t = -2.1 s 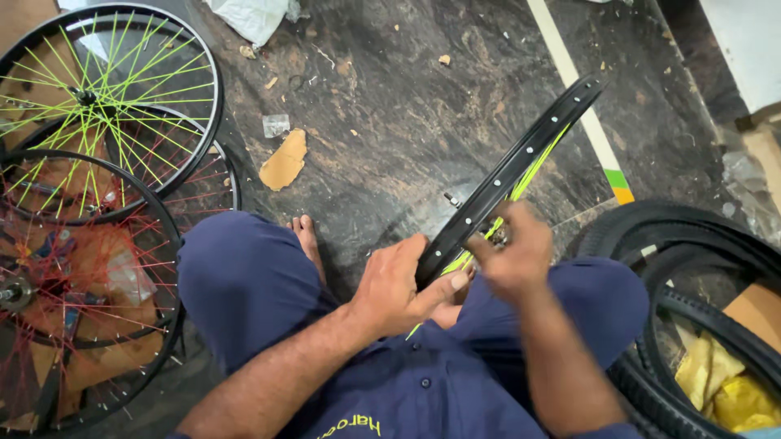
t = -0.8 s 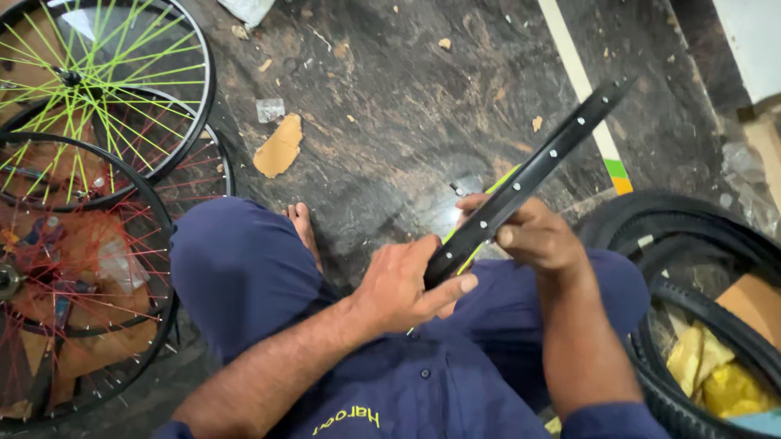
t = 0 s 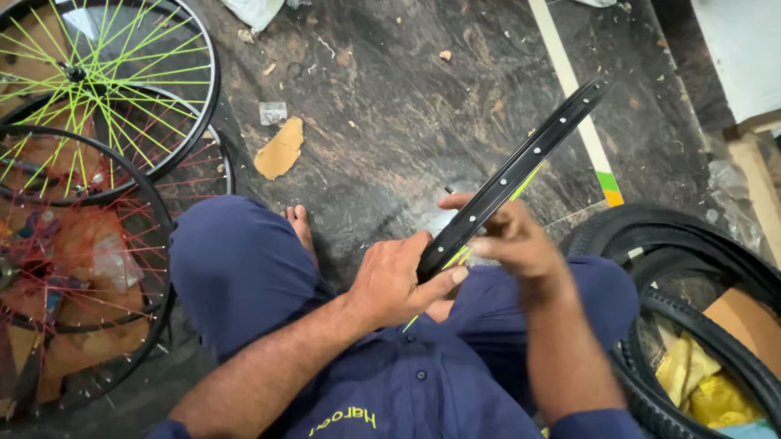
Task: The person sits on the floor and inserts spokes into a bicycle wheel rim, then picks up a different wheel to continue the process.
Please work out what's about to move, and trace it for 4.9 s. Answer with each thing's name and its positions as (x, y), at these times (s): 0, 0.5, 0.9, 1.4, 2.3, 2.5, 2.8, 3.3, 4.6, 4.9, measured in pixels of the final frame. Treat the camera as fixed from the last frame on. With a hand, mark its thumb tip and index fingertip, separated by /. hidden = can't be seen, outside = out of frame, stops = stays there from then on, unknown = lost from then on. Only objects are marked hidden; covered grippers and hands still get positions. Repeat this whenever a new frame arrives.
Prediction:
black bicycle wheel with neon green spokes: (494, 199) (496, 196) (493, 198) (497, 200) (494, 191) (488, 196) (479, 195) (486, 197) stops
small metal spoke wrench: (496, 234) (493, 232) (487, 232) (480, 233) (479, 217) (478, 213) (469, 212) (477, 232) hidden (482, 231)
left hand: (462, 275)/(426, 261) (463, 275)/(426, 260) (462, 277)/(425, 263) (461, 282)/(422, 266) (498, 218)/(465, 135) (469, 218)/(469, 138) (448, 256)/(445, 181) (454, 273)/(426, 174) (461, 273)/(429, 183) (463, 271)/(432, 185)
right hand: (478, 253)/(458, 212) (455, 222)/(471, 204) (484, 238)/(462, 208) (450, 230)/(446, 215) (470, 223)/(455, 213) (484, 226)/(491, 210) (472, 213)/(471, 199) (451, 242)/(458, 220) (457, 238)/(460, 199) (465, 245)/(469, 217)

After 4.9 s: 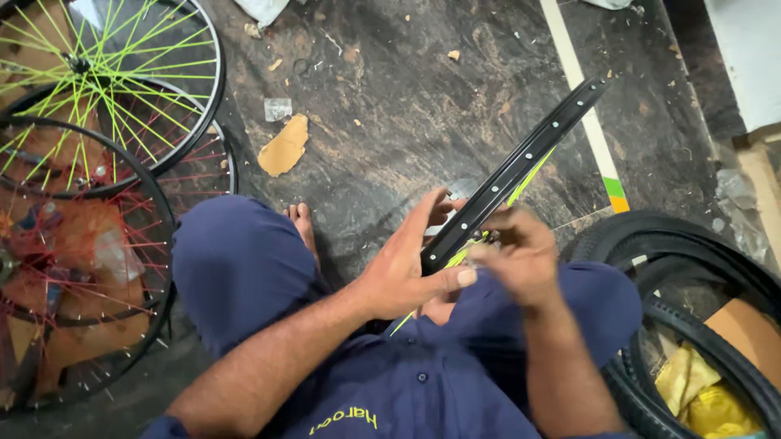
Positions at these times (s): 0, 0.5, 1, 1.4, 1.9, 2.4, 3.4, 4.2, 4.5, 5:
black bicycle wheel with neon green spokes: (495, 199) (505, 205) (494, 197) (494, 201) (500, 205) (499, 196) (491, 203) (503, 214) (500, 207) (512, 206)
small metal spoke wrench: (489, 237) (495, 243) (493, 240) (491, 237) (492, 247) hidden hidden hidden (485, 252) (484, 246)
left hand: (469, 277)/(440, 187) (476, 290)/(437, 197) (462, 279)/(425, 188) (452, 283)/(434, 186) (445, 282)/(434, 184) (434, 278)/(425, 184) (451, 279)/(450, 189) (462, 302)/(438, 197) (467, 306)/(443, 196) (472, 308)/(445, 194)
right hand: (472, 250)/(477, 222) (453, 236)/(469, 208) (474, 241)/(461, 207) (472, 251)/(471, 223) (456, 235)/(481, 214) (467, 255)/(448, 214) (478, 221)/(471, 212) (447, 232)/(450, 216) (458, 226)/(486, 230) (460, 240)/(460, 215)

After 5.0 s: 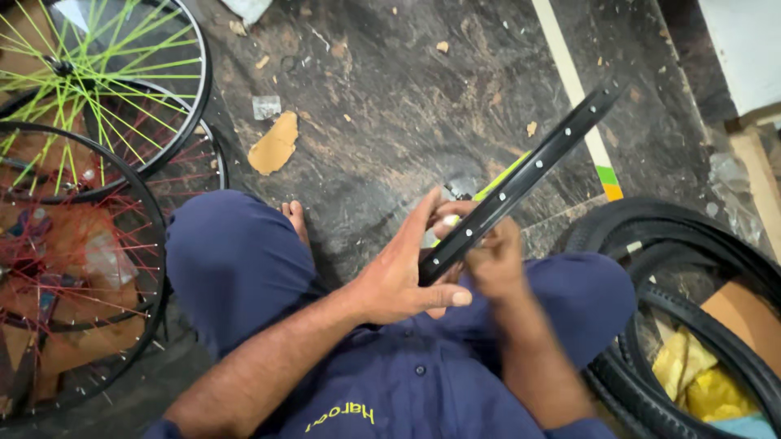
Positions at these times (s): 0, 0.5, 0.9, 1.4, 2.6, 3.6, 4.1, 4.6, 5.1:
left hand: (464, 302)/(435, 192) (462, 299)/(428, 189) (460, 296)/(422, 188) (463, 300)/(422, 193) (460, 293)/(424, 196) (453, 283)/(455, 193) (464, 289)/(446, 190) stops
right hand: (450, 237)/(450, 213) (466, 257)/(472, 227) (443, 240)/(441, 212) (449, 235)/(462, 220) (475, 242)/(448, 216) (489, 221)/(477, 209) (484, 252)/(488, 239) (477, 251)/(472, 216) (488, 249)/(478, 212)

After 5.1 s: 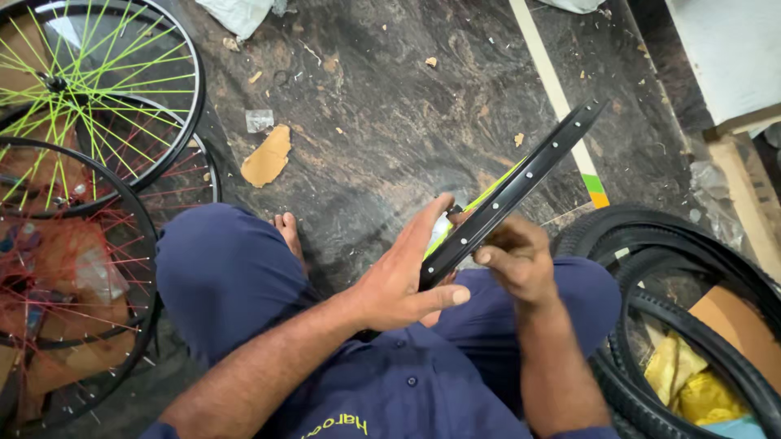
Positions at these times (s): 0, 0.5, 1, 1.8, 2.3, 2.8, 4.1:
black bicycle wheel with neon green spokes: (493, 211) (493, 213) (491, 218) (492, 225) (489, 222) (487, 215) (472, 215)
left hand: (462, 297)/(438, 197) (462, 298)/(439, 199) (458, 300)/(429, 199) (446, 301)/(459, 222) (457, 305)/(441, 202) (461, 300)/(437, 192) (457, 286)/(427, 191)
right hand: (479, 255)/(469, 218) (451, 256)/(450, 226) (457, 265)/(448, 233) (451, 270)/(454, 252) (440, 256)/(456, 250) (430, 238)/(438, 225) (437, 249)/(439, 222)

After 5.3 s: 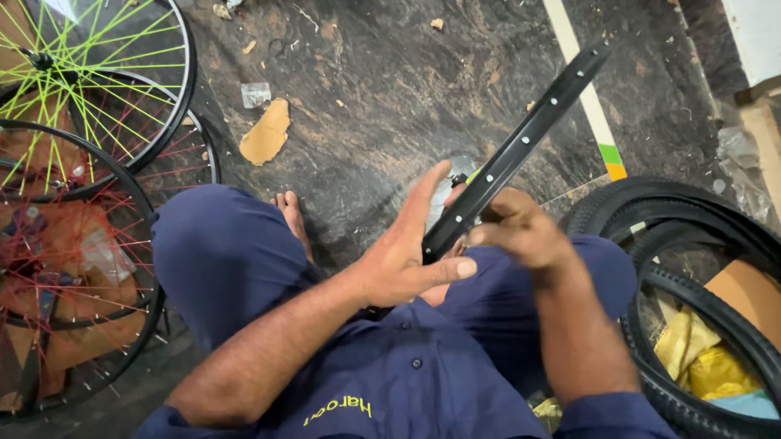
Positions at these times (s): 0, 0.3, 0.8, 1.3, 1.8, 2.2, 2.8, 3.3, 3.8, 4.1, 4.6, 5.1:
black bicycle wheel with neon green spokes: (493, 177) (497, 182) (493, 182) (488, 172) (487, 177) (485, 176) (495, 178) (478, 193) (486, 198) (497, 195) (485, 190) (482, 209)
small metal spoke wrench: hidden (484, 230) (474, 227) (464, 224) (467, 226) (469, 228) (473, 230) (466, 238) (477, 236) (483, 235) (471, 231) hidden
left hand: (470, 274)/(439, 168) (471, 282)/(439, 174) (472, 277)/(436, 168) (465, 269)/(433, 167) (472, 277)/(435, 166) (467, 278)/(434, 166) (468, 270)/(431, 161) (463, 249)/(470, 157) (467, 282)/(456, 175) (472, 284)/(458, 181) (459, 278)/(438, 170) (467, 293)/(447, 179)
right hand: (473, 240)/(454, 206) (452, 236)/(453, 210) (477, 246)/(451, 211) (466, 238)/(464, 188) (476, 236)/(455, 207) (471, 236)/(439, 207) (434, 210)/(466, 212) (463, 247)/(470, 236) (472, 237)/(469, 196) (456, 213)/(479, 204) (458, 234)/(464, 216) (490, 216)/(468, 208)

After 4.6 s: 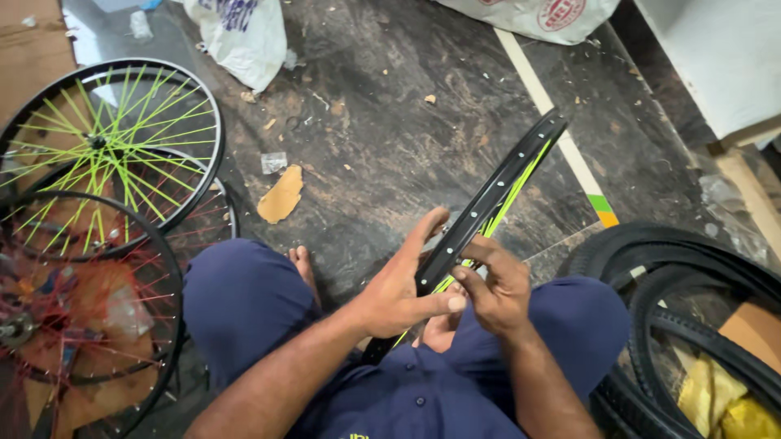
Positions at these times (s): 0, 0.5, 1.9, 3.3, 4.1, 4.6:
black bicycle wheel with neon green spokes: (476, 227) (476, 244) (486, 237) (487, 232) (494, 230) (492, 236)
small metal spoke wrench: (467, 265) hidden (481, 270) (483, 267) hidden hidden
left hand: (457, 303)/(434, 211) (465, 318)/(442, 219) (474, 311)/(440, 209) (470, 303)/(432, 215) (472, 307)/(433, 219) (467, 303)/(434, 217)
right hand: (456, 268)/(460, 251) (484, 251)/(464, 246) (481, 278)/(478, 254) (479, 271)/(474, 251) (444, 247)/(452, 235) (450, 272)/(460, 248)

